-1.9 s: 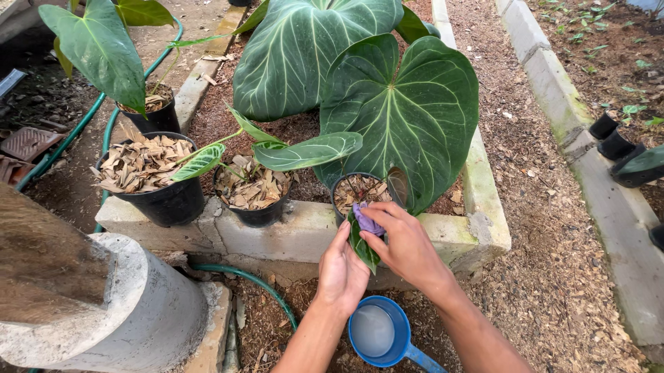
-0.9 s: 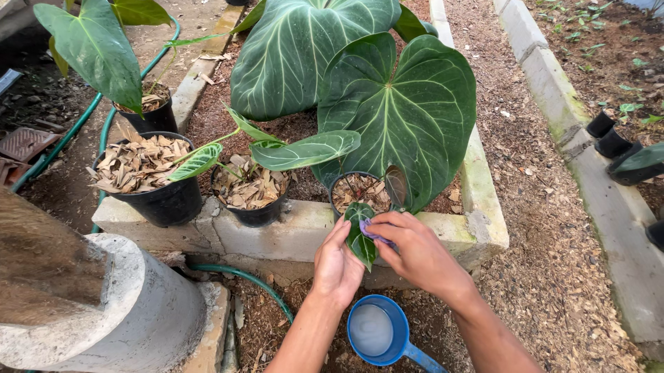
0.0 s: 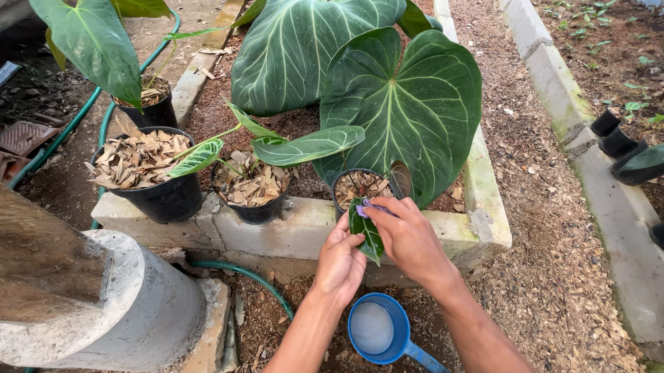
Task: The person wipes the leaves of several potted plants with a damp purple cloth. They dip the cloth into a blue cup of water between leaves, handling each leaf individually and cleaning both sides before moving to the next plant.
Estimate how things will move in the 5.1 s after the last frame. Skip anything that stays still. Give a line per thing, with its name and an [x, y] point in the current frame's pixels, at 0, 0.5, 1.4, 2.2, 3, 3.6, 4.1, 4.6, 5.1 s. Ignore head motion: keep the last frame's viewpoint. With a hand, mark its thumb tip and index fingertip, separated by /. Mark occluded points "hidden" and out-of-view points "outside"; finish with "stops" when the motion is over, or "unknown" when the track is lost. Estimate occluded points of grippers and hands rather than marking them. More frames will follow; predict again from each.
purple cloth: [363, 208] [372, 198] [379, 203] [371, 201] [353, 207] [353, 252] [395, 245] [417, 265] [378, 341]
left hand: [363, 233]/[364, 204] [357, 230]/[360, 201] [345, 217]/[358, 204] [345, 218]/[357, 206] [329, 210]/[361, 205] [313, 210]/[364, 203] [327, 211]/[360, 201] [349, 254]/[347, 209] [368, 243]/[367, 209]
right hand: [376, 223]/[366, 208] [379, 210]/[377, 194] [379, 210]/[372, 195] [376, 212]/[369, 199] [364, 216]/[358, 202] [371, 267]/[357, 256] [409, 252]/[398, 241] [425, 249]/[409, 246] [377, 342]/[373, 333]

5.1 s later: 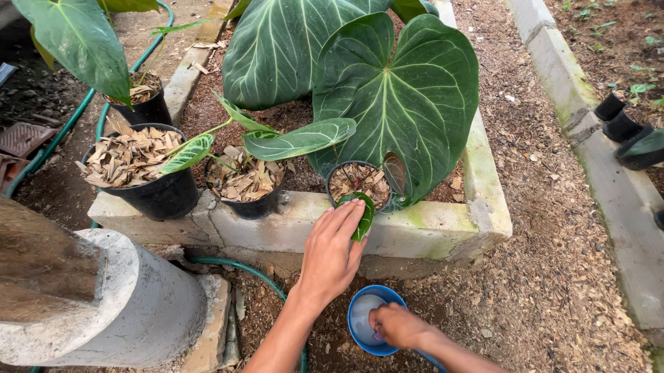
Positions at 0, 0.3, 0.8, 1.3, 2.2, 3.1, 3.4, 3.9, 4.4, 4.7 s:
purple cloth: [378, 334] [377, 335] [376, 336] [369, 313] [377, 220] [354, 228] [370, 204] [356, 217] [366, 205] [353, 223]
left hand: [363, 237]/[361, 202] [370, 235]/[364, 199] [380, 230]/[366, 200] [376, 240]/[367, 202] [352, 210]/[356, 194] [332, 206]/[350, 187] [340, 208]/[357, 189] [332, 205]/[347, 183] [337, 205]/[355, 187] [331, 204]/[349, 183]
right hand: [377, 334]/[373, 326] [376, 333]/[367, 321] [377, 342]/[376, 331] [366, 321]/[364, 305] [377, 228]/[381, 209] [353, 237]/[357, 221] [366, 209]/[373, 194] [353, 225]/[357, 210] [368, 204]/[374, 193] [357, 227]/[359, 212]

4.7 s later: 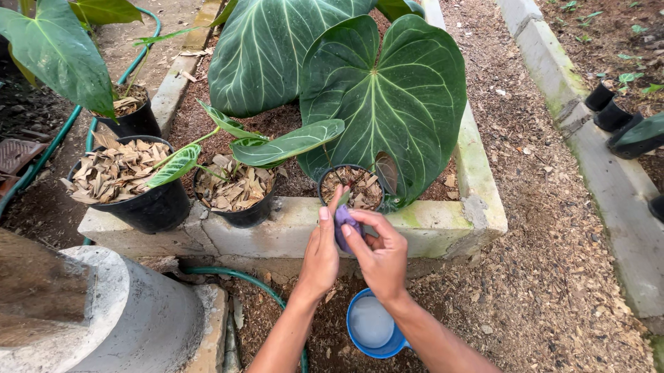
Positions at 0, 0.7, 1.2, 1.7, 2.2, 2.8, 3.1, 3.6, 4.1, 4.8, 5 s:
purple cloth: [345, 226] [399, 212] [296, 214] [318, 218] [338, 209] [356, 226] [333, 216] [357, 223] [333, 221] [364, 237] [367, 243]
left hand: [322, 209]/[340, 186] [338, 217]/[335, 192] [291, 215]/[288, 206] [311, 214]/[317, 210] [340, 207]/[333, 195] [353, 225]/[354, 208] [328, 215]/[327, 202] [358, 225]/[356, 207] [330, 220]/[327, 207] [366, 241]/[365, 220] [370, 249]/[370, 226]
right hand: [350, 230]/[352, 215] [410, 213]/[417, 196] [363, 244]/[362, 193] [352, 207]/[346, 192] [358, 203]/[345, 192] [368, 200]/[345, 194] [374, 196]/[351, 186] [373, 198]/[346, 188] [378, 192]/[344, 186] [391, 193]/[343, 189] [391, 193]/[342, 187]

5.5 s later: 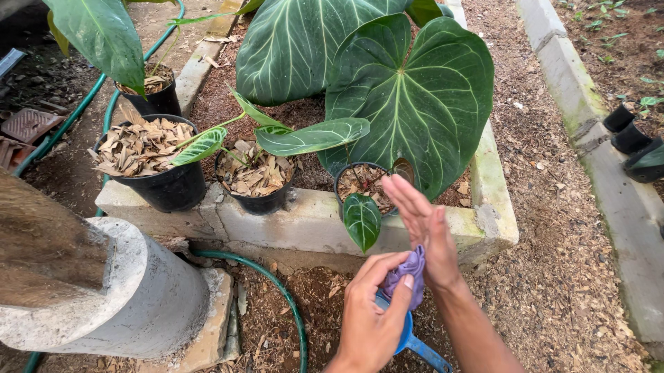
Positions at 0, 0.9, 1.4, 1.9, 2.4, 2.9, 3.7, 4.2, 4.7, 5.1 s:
purple cloth: [407, 276] [368, 206] [352, 237] [373, 274] [444, 227] [454, 226] [448, 229] [445, 227] [442, 219] [443, 219]
small black pot with green and brown leaved plant: [366, 191] [366, 191] [366, 191] [366, 191] [366, 191] [372, 193] [372, 200] [381, 200] [381, 199] [372, 197]
left hand: [407, 278]/[408, 254] [361, 246]/[354, 210] [310, 225]/[353, 205] [299, 226]/[348, 204] [367, 242]/[333, 214] [373, 234]/[338, 204] [360, 227]/[342, 201] [363, 221]/[348, 192] [364, 219]/[355, 192] [348, 211]/[347, 200]
right hand: [442, 208]/[396, 180] [366, 214]/[367, 187] [359, 246]/[349, 226] [372, 282]/[356, 265] [448, 230]/[441, 205] [459, 227]/[453, 203] [451, 229]/[445, 207] [450, 227]/[443, 205] [448, 216]/[440, 199] [450, 215]/[441, 200]

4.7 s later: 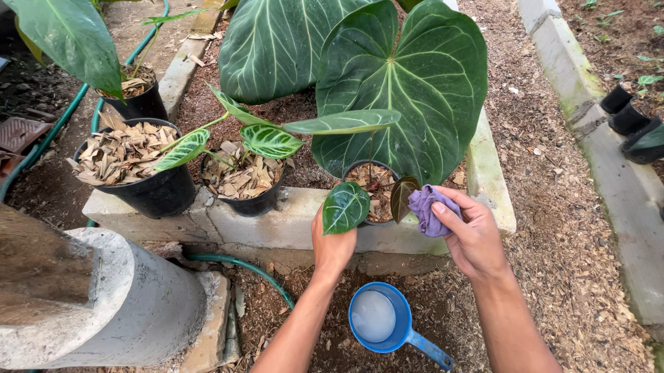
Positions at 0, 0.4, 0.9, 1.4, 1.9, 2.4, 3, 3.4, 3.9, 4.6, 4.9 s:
purple cloth: [433, 210] [433, 210] [420, 213] [414, 218] [416, 222] [373, 310] [365, 315] hidden hidden [406, 184] [358, 170]
small black pot with green and brown leaved plant: [369, 193] [361, 191] [356, 191] stops
left hand: [354, 213]/[344, 187] [338, 206]/[337, 195] [323, 195]/[324, 196] [317, 193]/[322, 193] [317, 209]/[329, 223] [334, 194]/[335, 174] [339, 184]/[342, 160] [341, 182]/[344, 154] [340, 181]/[347, 155] [333, 178]/[354, 160] [321, 176]/[357, 161]
right hand: [438, 207]/[430, 190] [440, 206]/[431, 190] [425, 209]/[417, 193] [418, 213]/[409, 198] [415, 220]/[406, 207] [380, 316]/[373, 308] [377, 321]/[362, 310] [356, 312]/[366, 313] [357, 316]/[364, 316] [400, 196]/[402, 174] [364, 178]/[356, 154]

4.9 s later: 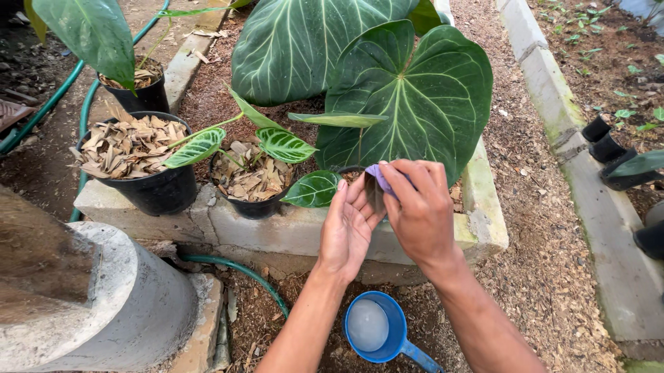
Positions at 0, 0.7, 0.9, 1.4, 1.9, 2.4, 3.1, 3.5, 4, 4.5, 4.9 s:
purple cloth: [382, 178] [377, 200] [384, 214] [401, 182] [382, 192] [409, 181] [423, 162] [406, 119] [401, 118] [417, 135] [387, 179]
right hand: [386, 187]/[382, 162] [380, 214]/[373, 189] [382, 221]/[377, 197] [392, 197]/[397, 166] [380, 198]/[375, 179] [400, 195]/[406, 167] [411, 161]/[410, 148] [396, 103]/[386, 133] [393, 102]/[386, 134] [402, 151]/[404, 133] [385, 187]/[380, 162]

